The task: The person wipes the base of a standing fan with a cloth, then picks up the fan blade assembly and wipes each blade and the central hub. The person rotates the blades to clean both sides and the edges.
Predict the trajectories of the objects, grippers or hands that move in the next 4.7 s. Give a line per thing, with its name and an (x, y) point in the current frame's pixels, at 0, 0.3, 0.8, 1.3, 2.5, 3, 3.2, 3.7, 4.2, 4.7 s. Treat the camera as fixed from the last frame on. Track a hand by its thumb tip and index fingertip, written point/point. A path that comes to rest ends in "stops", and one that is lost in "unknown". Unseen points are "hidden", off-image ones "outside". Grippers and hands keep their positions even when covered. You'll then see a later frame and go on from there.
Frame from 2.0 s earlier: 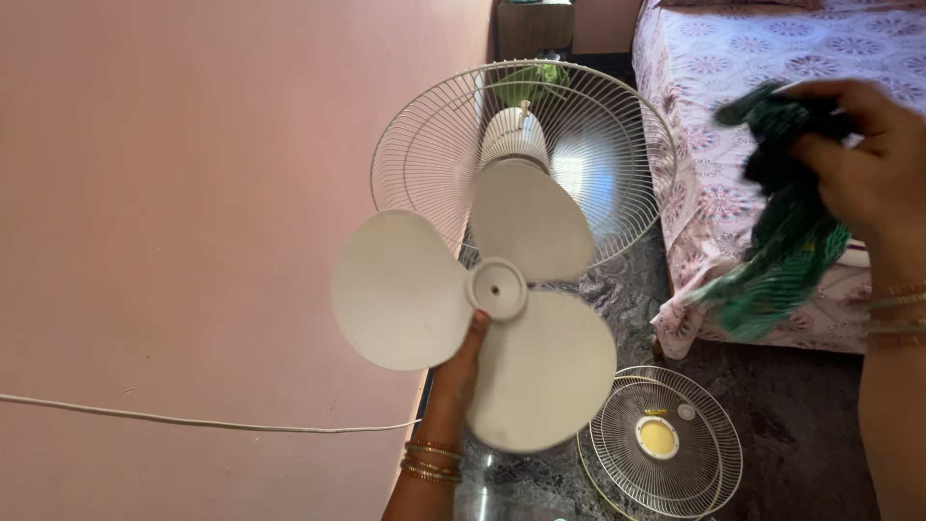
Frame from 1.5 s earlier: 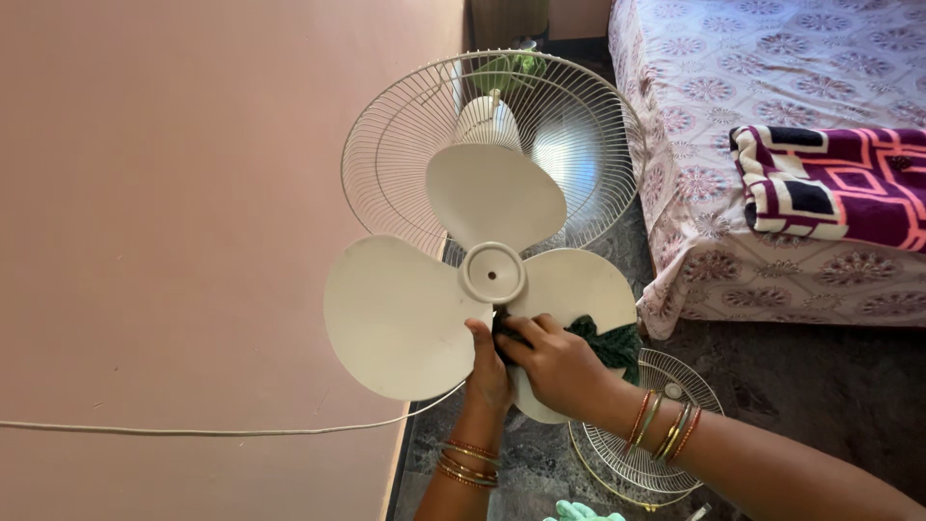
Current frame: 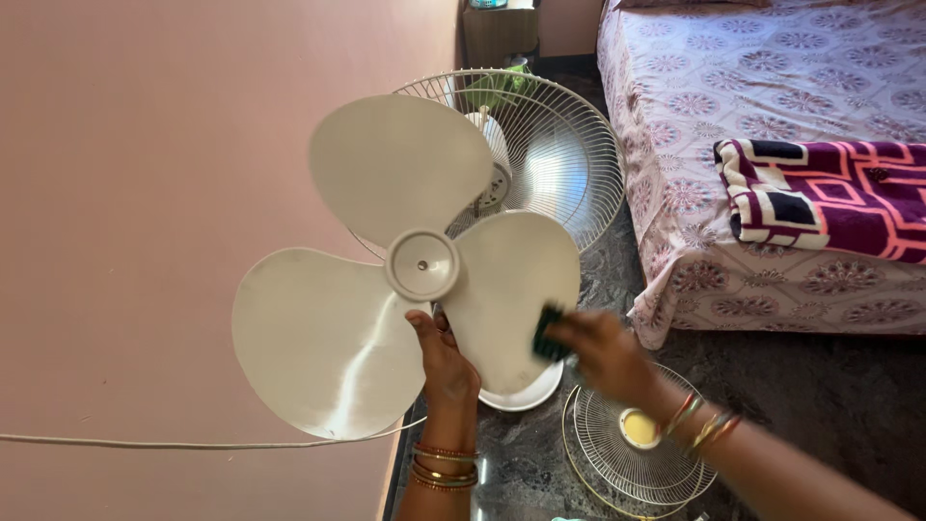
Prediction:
white three-blade fan rotor: (421, 266) (428, 274) (513, 282) (519, 329) (564, 382) (550, 362) (553, 362) (557, 370) (554, 373) (543, 382)
dark green patterned cloth: (551, 333) (579, 402) (697, 320) (693, 320) (570, 315) (579, 326) (584, 342) (580, 254) (582, 371) (546, 336)
left hand: (408, 314)/(452, 284) (474, 316)/(440, 289) (493, 320)/(442, 264) (513, 337)/(486, 296) (569, 365)/(546, 318) (568, 364)/(540, 358) (569, 363)/(540, 350) (562, 374)/(530, 358) (570, 378)/(539, 357) (541, 380)/(520, 339)
right hand: (566, 355)/(549, 328) (586, 344)/(573, 333) (674, 219)/(659, 207) (660, 253)/(647, 248) (484, 340)/(462, 322) (548, 217)/(554, 191) (577, 233)/(580, 220) (597, 183)/(600, 149) (501, 287)/(518, 229) (524, 381)/(483, 357)

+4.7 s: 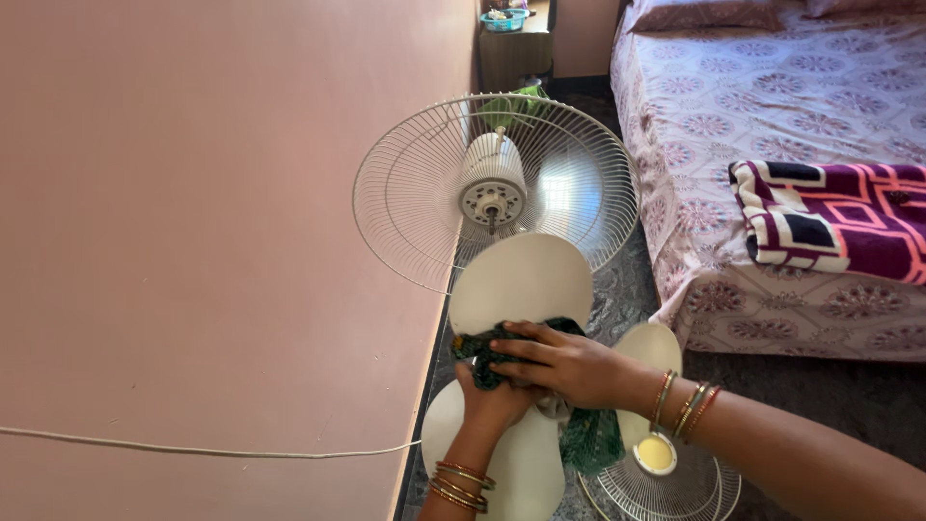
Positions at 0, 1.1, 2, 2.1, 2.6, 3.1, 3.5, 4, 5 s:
white three-blade fan rotor: (553, 394) (528, 379) (511, 353) (509, 351) (500, 360) (504, 356) (531, 367) (532, 374) (478, 348)
dark green patterned cloth: (557, 347) (479, 291) (556, 298) (547, 292) (539, 336) (570, 283) (535, 306) (583, 340) (599, 356)
left hand: (551, 392)/(530, 350) (534, 361)/(522, 343) (503, 355)/(483, 333) (498, 352)/(477, 333) (490, 362)/(483, 355) (501, 360)/(470, 340) (526, 372)/(508, 356) (530, 385)/(502, 361) (470, 356)/(452, 339)
right hand: (535, 392)/(494, 368) (479, 353)/(474, 288) (550, 298)/(530, 271) (541, 320)/(531, 291) (555, 370)/(544, 353) (582, 264)/(586, 247) (547, 298)/(540, 255) (553, 257)/(538, 211) (594, 321)/(599, 312)

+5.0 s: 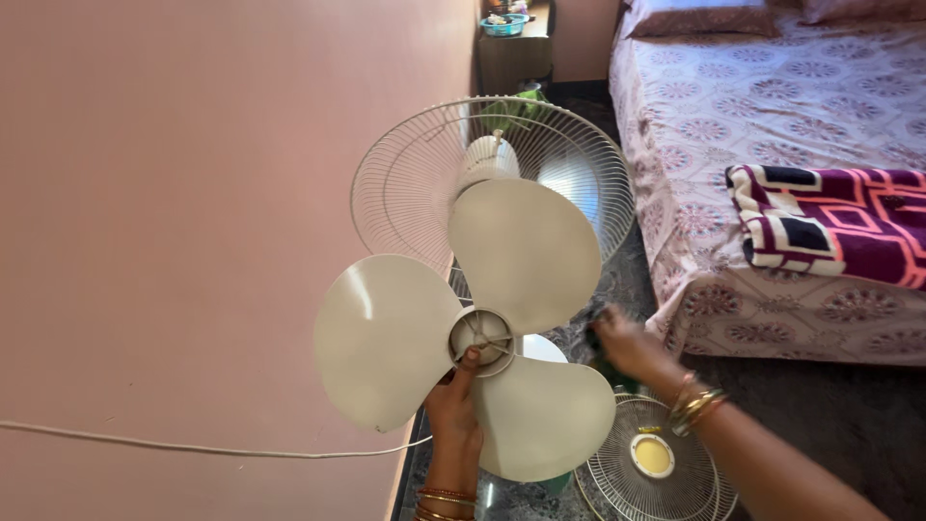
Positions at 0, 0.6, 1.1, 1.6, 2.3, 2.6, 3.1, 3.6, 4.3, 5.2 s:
white three-blade fan rotor: (482, 343) (514, 358) (512, 360) (453, 340) (450, 314) (459, 315) (452, 316) (440, 291) (422, 315) (426, 287)
dark green patterned cloth: (602, 355) (617, 359) (587, 322) (527, 475) (536, 301) (561, 367) (554, 361) (592, 381) (543, 338) (563, 304)
left hand: (474, 350)/(456, 334) (506, 365)/(492, 350) (500, 365)/(467, 342) (443, 348)/(457, 339) (455, 342)/(475, 322) (442, 348)/(474, 327) (432, 347)/(468, 331) (408, 328)/(430, 304) (412, 346)/(429, 319) (419, 321)/(440, 301)
right hand: (597, 319)/(602, 310) (536, 316)/(504, 278) (565, 242)/(556, 206) (577, 323)/(566, 323) (519, 343)/(503, 295) (506, 385)/(487, 372) (520, 401)/(494, 379) (574, 290)/(573, 254) (550, 345)/(543, 332) (557, 319)/(550, 302)

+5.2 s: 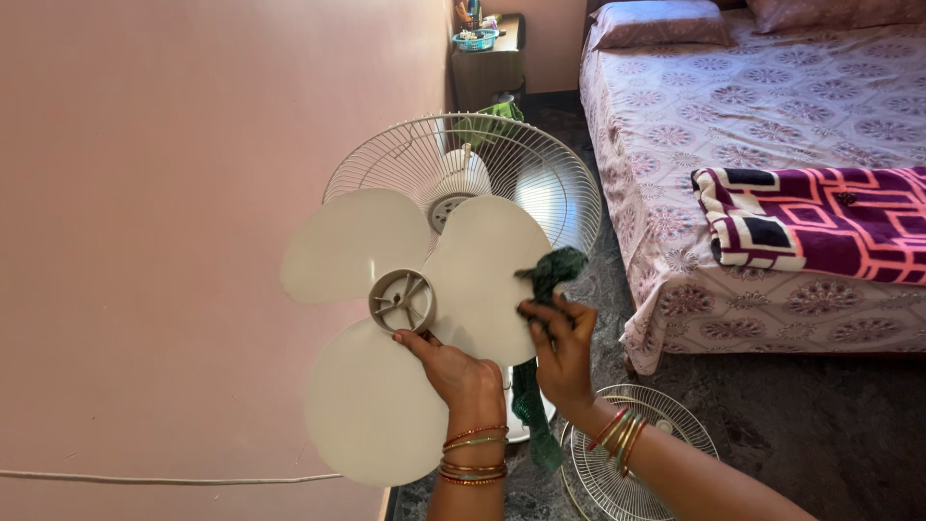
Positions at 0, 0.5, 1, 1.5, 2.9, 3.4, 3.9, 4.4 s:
white three-blade fan rotor: (402, 301) (358, 315) (370, 310) (430, 295) (479, 292) (487, 297) (498, 310) (498, 313)
dark green patterned cloth: (538, 311) (634, 263) (646, 443) (630, 338) (570, 414) (548, 361) (557, 380) (551, 394)
left hand: (396, 336)/(418, 314) (355, 347)/(391, 311) (362, 343)/(386, 321) (413, 322)/(443, 308) (462, 324)/(496, 316) (484, 322)/(486, 310) (503, 338)/(500, 330) (497, 334)/(490, 330)
right hand: (532, 327)/(525, 310) (587, 307)/(569, 291) (615, 395)/(613, 408) (661, 314)/(661, 289) (523, 400)/(510, 373) (515, 317)/(504, 278) (524, 324)/(526, 301) (524, 335)/(505, 325)

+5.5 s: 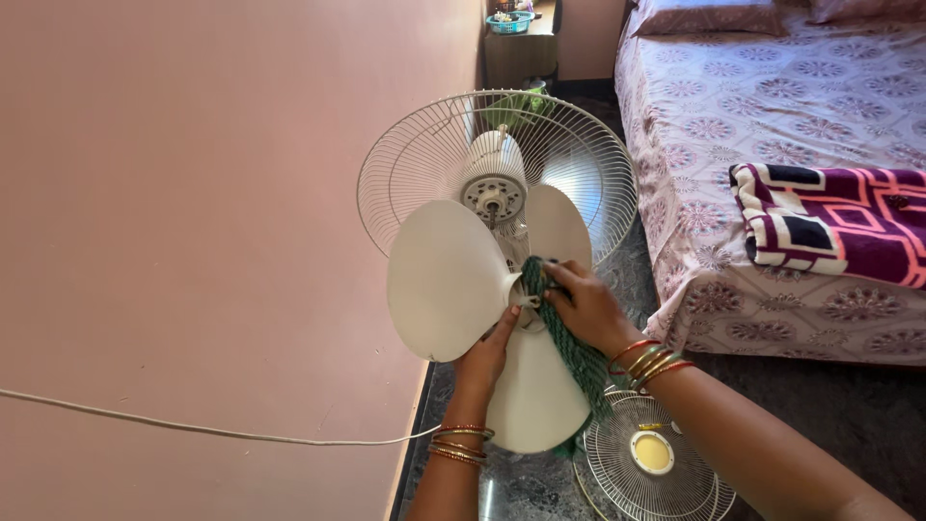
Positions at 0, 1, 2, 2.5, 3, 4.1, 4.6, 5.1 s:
white three-blade fan rotor: (521, 295) (510, 313) (515, 305) (520, 309) (521, 305) (526, 313) (541, 385) (531, 367)
dark green patterned cloth: (573, 347) (555, 378) (573, 384) (585, 358) (584, 397) (592, 390) (549, 301) (543, 331)
left hand: (518, 309)/(502, 307) (508, 323)/(495, 321) (508, 317)/(501, 317) (503, 324)/(502, 318) (515, 321)/(514, 320) (508, 322)/(493, 323) (539, 381)/(517, 355) (538, 362)/(517, 335)
right hand: (555, 296)/(549, 269) (533, 336)/(523, 305) (547, 340)/(535, 316) (561, 289)/(556, 282) (528, 334)/(520, 313) (546, 342)/(537, 327) (547, 343)/(525, 316) (522, 316)/(494, 310)

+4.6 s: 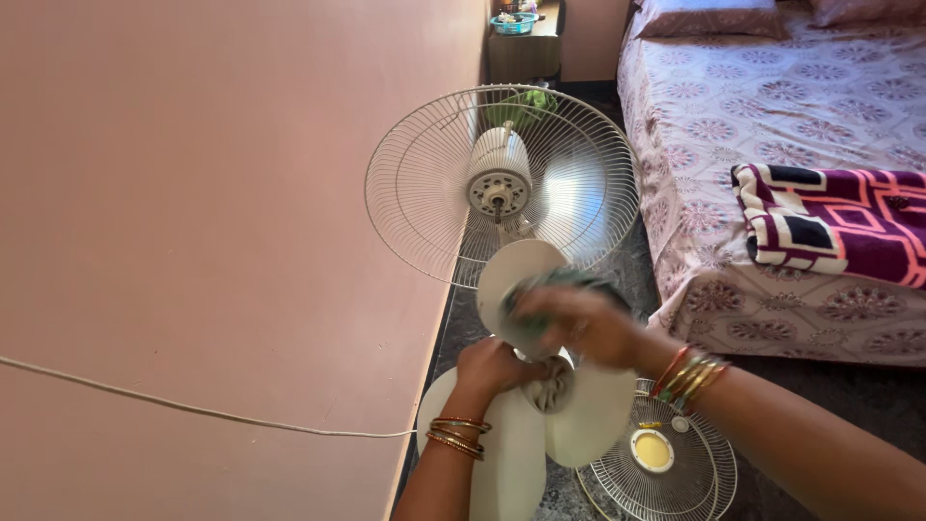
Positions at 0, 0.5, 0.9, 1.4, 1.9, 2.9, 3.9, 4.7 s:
white three-blade fan rotor: (547, 381) (538, 362) (532, 366) (558, 377) (559, 358) (563, 396) (563, 380) (554, 361)
dark green patterned cloth: (557, 297) (551, 326) (557, 303) (600, 297) (568, 330) (572, 343) (586, 323) (616, 350)
left hand: (545, 376)/(523, 350) (545, 357)/(525, 330) (537, 366)/(512, 361) (550, 368)/(528, 364) (559, 344)/(540, 353) (575, 387)/(538, 389) (555, 372)/(535, 374) (534, 359)/(528, 337)
right hand: (555, 338)/(533, 311) (531, 310)/(503, 304) (542, 236)/(526, 219) (605, 234)/(612, 215) (583, 297)/(580, 286) (532, 299)/(508, 285) (589, 256)/(576, 234) (608, 336)/(606, 321)

